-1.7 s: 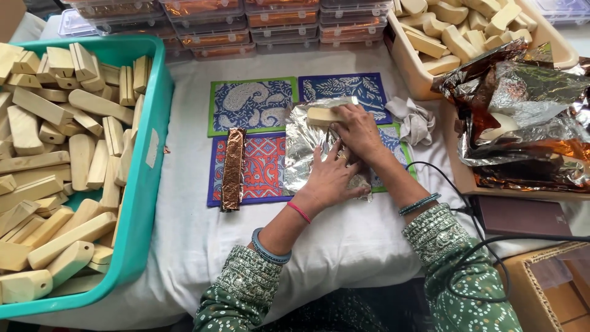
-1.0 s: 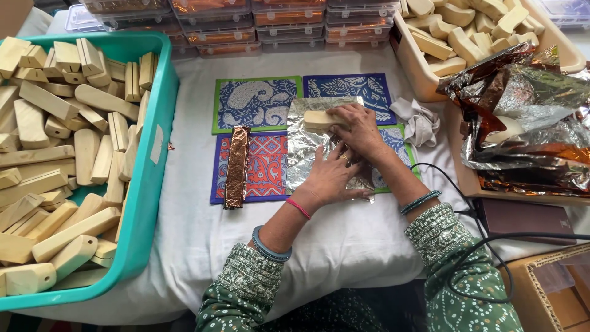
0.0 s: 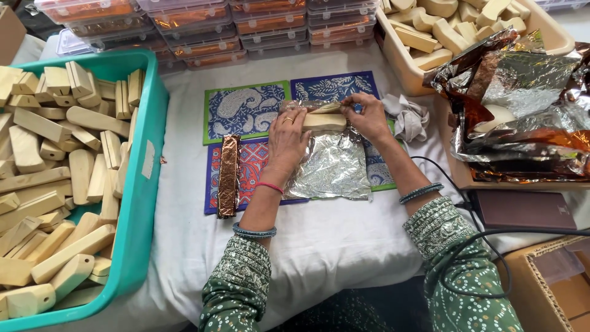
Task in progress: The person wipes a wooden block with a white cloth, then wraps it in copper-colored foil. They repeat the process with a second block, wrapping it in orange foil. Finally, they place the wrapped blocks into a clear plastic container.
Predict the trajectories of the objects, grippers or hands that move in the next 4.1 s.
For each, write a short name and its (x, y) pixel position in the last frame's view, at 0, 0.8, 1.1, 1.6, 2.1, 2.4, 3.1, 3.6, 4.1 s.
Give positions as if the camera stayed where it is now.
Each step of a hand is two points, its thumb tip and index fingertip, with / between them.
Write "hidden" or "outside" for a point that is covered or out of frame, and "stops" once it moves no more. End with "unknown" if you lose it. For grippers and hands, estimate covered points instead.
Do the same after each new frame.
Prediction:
left hand: (311, 134)/(304, 109) (289, 124)/(278, 86) (296, 124)/(286, 86) (294, 130)/(295, 129) (292, 134)/(296, 133) (295, 138)/(298, 133) (293, 141)/(298, 137) (305, 135)/(290, 141) (308, 144)/(302, 123)
right hand: (342, 108)/(343, 103) (347, 121)/(344, 116) (349, 125)/(344, 120) (353, 126)/(347, 121) (355, 132)/(349, 128) (330, 136)/(332, 126) (329, 126)/(337, 124) (334, 139)/(331, 122) (340, 140)/(338, 119)

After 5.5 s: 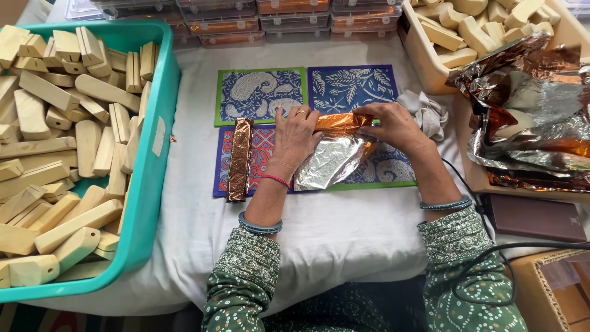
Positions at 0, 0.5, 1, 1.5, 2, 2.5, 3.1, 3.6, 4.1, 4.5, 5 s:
right hand: (359, 132)/(354, 112) (348, 118)/(345, 109) (348, 131)/(341, 114) (326, 147)/(320, 127) (351, 133)/(358, 120) (353, 134)/(345, 110) (346, 132)/(347, 115) (346, 134)/(350, 119) (349, 133)/(345, 118) (346, 137)/(342, 122) (347, 139)/(343, 122)

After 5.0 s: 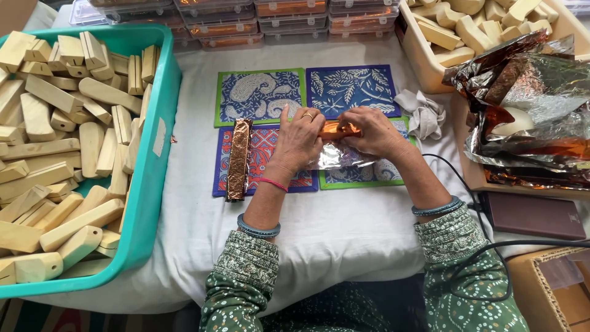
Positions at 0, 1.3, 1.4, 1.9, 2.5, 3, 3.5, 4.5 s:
orange and silver foil sheet: (337, 141) (335, 116) (335, 118) (338, 119) (335, 124) (338, 128) (335, 134) (334, 146)
left hand: (315, 138)/(321, 123) (352, 160)/(346, 139) (353, 160)/(344, 139) (350, 163)/(343, 143) (348, 162)/(342, 149) (327, 133)/(318, 138) (316, 121)/(311, 114) (328, 163)/(321, 141)
right hand: (345, 139)/(340, 121) (349, 119)/(353, 106) (349, 123)/(352, 107) (359, 123)/(358, 110) (358, 129)/(362, 114) (352, 123)/(357, 113) (352, 141)/(355, 126) (353, 158)/(347, 139)

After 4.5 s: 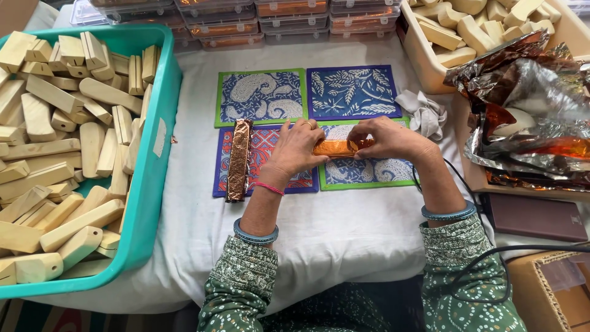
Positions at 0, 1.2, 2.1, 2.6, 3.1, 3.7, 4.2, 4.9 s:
orange and silver foil sheet: (336, 148) (334, 100) (292, 151) (263, 145) (264, 147) (263, 154) stops
left hand: (329, 164)/(322, 142) (313, 112)/(314, 124) (225, 79)/(233, 82) (210, 80)/(218, 85) (221, 83)/(228, 88) (343, 132)/(336, 130) (346, 132)/(348, 133) (360, 133)/(358, 131)
right hand: (355, 159)/(349, 140) (364, 92)/(351, 102) (292, 143)/(288, 146) (258, 138)/(262, 136) (262, 136)/(270, 130) (358, 126)/(357, 127) (362, 161)/(363, 157) (448, 331)/(451, 331)

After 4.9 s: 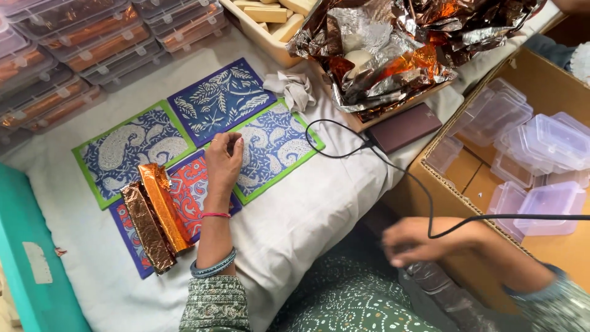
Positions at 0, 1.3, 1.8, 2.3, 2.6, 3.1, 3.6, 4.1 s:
clear plastic container with hinged lid: (550, 208) (487, 114) (449, 169) outside (202, 236) (190, 130) (198, 132) (188, 137)
left hand: (241, 139)/(240, 137) (236, 148)/(233, 143) (239, 147)/(237, 144) (241, 148)/(239, 146) (235, 144)/(234, 144) (193, 143)/(181, 126) (173, 148)/(181, 131) (168, 147)/(150, 136)
right hand: (396, 266)/(400, 262) (470, 116)/(488, 106) unknown

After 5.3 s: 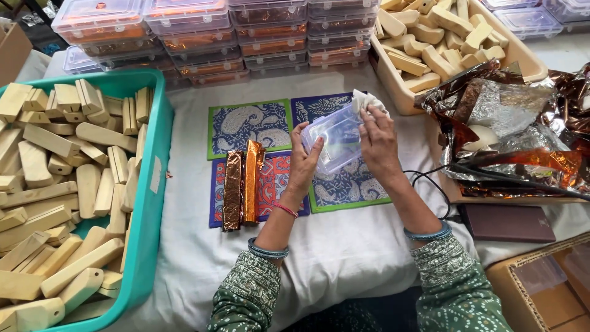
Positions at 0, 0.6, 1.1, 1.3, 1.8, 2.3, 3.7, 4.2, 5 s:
clear plastic container with hinged lid: (336, 138) (325, 127) (330, 132) (332, 130) (351, 137) (341, 149) (345, 155) (342, 155) (332, 139)
white cloth: (368, 103) (392, 116) (426, 139) (426, 139) (426, 139) (426, 139) (373, 109) (358, 107) (315, 155)
left hand: (322, 138)/(309, 124) (287, 131)/(289, 125) (286, 134)/(292, 117) (316, 144)/(284, 116) (335, 164)/(304, 114) (302, 133)/(312, 136) (312, 137)/(323, 142) (313, 136)/(321, 144) (287, 134)/(300, 129)
right hand: (358, 128)/(358, 113) (390, 134)/(386, 122) (356, 147)/(354, 130) (359, 144)/(359, 127) (388, 122)/(387, 114) (389, 121)/(391, 112) (367, 138)/(361, 130) (355, 139)/(348, 130) (331, 179)/(317, 171)

